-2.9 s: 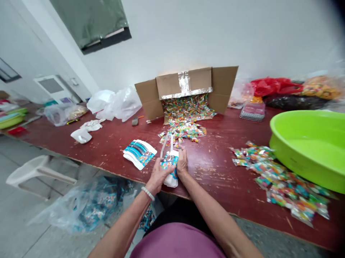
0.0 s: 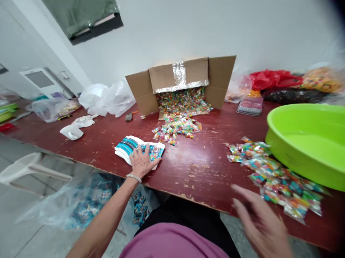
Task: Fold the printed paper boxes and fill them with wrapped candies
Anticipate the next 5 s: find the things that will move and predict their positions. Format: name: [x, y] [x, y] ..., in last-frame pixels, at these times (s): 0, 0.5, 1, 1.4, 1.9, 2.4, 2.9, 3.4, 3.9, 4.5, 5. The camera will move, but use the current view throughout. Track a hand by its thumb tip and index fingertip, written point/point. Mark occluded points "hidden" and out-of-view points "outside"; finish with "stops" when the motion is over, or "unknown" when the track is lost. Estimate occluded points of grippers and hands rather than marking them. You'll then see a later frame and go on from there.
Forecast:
stack of flat blue printed boxes: [149, 150] [149, 150] [149, 149] [148, 151] [144, 158] stops
small blue printed paper box: [157, 151] [157, 152] [158, 150] [158, 158] [155, 165] [152, 185] [159, 182] [159, 192] [157, 202] [160, 204] [158, 206]
left hand: [159, 158]/[148, 145] [157, 157]/[153, 145] [157, 155]/[155, 154] [154, 150]/[153, 154] [153, 158]/[156, 160] [163, 189]/[166, 189] [160, 184]/[155, 170] [160, 185]/[158, 180] [155, 180]/[168, 187] [157, 181]/[171, 201] [161, 192]/[166, 187]

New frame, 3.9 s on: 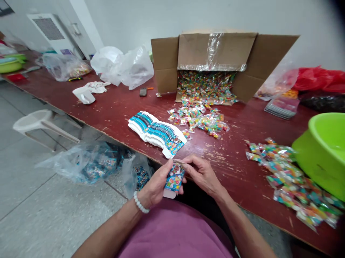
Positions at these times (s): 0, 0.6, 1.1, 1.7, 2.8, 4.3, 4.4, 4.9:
small blue printed paper box: [174, 178] [176, 181] [172, 182] [150, 196] [166, 177] hidden hidden hidden
left hand: [174, 158]/[183, 167] [175, 160]/[185, 181] [178, 170]/[180, 167] [151, 201]/[152, 193] [167, 163]/[173, 164] unknown
right hand: [183, 164]/[181, 167] [183, 166]/[181, 170] [185, 148]/[179, 148] [199, 134]/[198, 133] [169, 167]/[168, 165] [180, 161]/[179, 157] [183, 160]/[181, 157] [182, 147]/[185, 139]

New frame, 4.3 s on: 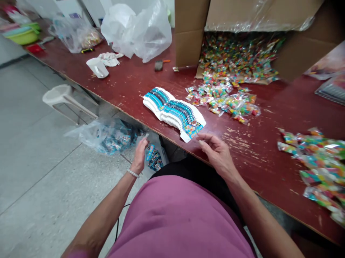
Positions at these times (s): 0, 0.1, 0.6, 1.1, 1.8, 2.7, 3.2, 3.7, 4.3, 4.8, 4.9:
small blue printed paper box: [194, 128] [194, 128] [192, 127] [195, 126] [194, 136] [193, 153] [193, 143] [196, 151] [194, 155] stops
right hand: [199, 142]/[197, 138] [202, 142]/[199, 138] [200, 128]/[203, 120] [210, 121]/[209, 124] [194, 139]/[195, 126] [197, 157]/[197, 152] [197, 142]/[196, 147] [202, 137]/[200, 138] [202, 142]/[200, 144] [201, 139]/[202, 141] [201, 139]/[201, 142]

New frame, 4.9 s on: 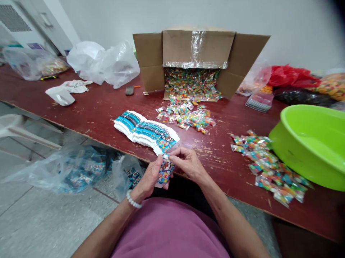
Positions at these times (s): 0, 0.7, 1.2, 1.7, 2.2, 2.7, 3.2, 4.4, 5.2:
small blue printed paper box: [164, 172] [154, 186] [146, 173] [160, 171] [166, 177] [167, 176] [163, 177] hidden hidden
wrapped colorful candy: hidden [205, 129] [197, 140] hidden hidden hidden hidden hidden hidden
left hand: [162, 155]/[171, 170] [159, 186]/[155, 184] [149, 179]/[150, 172] [164, 180]/[167, 170] [170, 180]/[174, 171] [166, 161]/[175, 166] [160, 157]/[174, 166] [158, 153]/[154, 147] [167, 153]/[162, 142]
right hand: [168, 157]/[170, 159] [203, 129]/[204, 128] [197, 142]/[198, 143] [172, 164]/[168, 165] [170, 161]/[166, 163] [168, 165]/[166, 162] [164, 167]/[165, 165] [170, 162]/[169, 156] [176, 138]/[178, 142]

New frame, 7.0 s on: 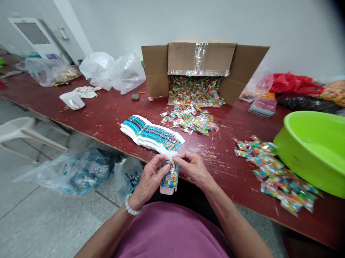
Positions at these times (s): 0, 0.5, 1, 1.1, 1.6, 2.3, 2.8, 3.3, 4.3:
small blue printed paper box: [170, 175] [167, 177] [168, 174] [167, 175] [165, 189] [159, 177] [159, 178] [161, 182] [157, 184]
wrapped colorful candy: hidden hidden hidden hidden [186, 129] [168, 164] [164, 169] hidden hidden
left hand: [170, 167]/[170, 162] [166, 158]/[176, 170] [165, 157]/[175, 173] [165, 157]/[174, 172] [169, 183]/[166, 180] [160, 184]/[165, 171] [162, 172]/[167, 170] [163, 168]/[171, 172] [158, 165]/[164, 167]
right hand: [174, 158]/[175, 160] [173, 161]/[173, 163] [171, 161]/[171, 163] [172, 165]/[169, 167] [188, 131]/[187, 130] [175, 164]/[174, 163] [172, 162]/[171, 155] [163, 171]/[164, 170] [160, 181]/[156, 173]

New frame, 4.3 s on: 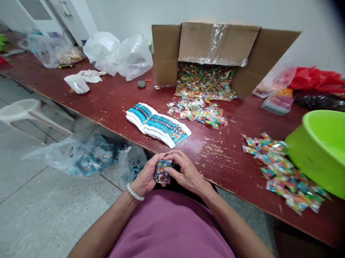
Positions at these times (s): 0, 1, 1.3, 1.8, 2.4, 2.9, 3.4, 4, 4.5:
small blue printed paper box: [179, 135] [179, 134] [182, 136] [183, 136] [180, 156] [181, 151] [178, 165] [174, 167] [174, 162]
left hand: [164, 154]/[170, 156] [170, 140]/[165, 131] [179, 142]/[172, 133] [178, 142]/[173, 130] [191, 170]/[190, 168] [184, 155]/[177, 143] [181, 156]/[179, 151] [176, 150]/[183, 158] [173, 146]/[182, 163]
right hand: [166, 169]/[162, 161] [181, 158]/[179, 152] [188, 146]/[187, 141] [192, 130]/[196, 131] [191, 143]/[188, 136] [185, 146]/[184, 145] [186, 149]/[184, 152] [182, 152]/[180, 154] [180, 149]/[180, 152]

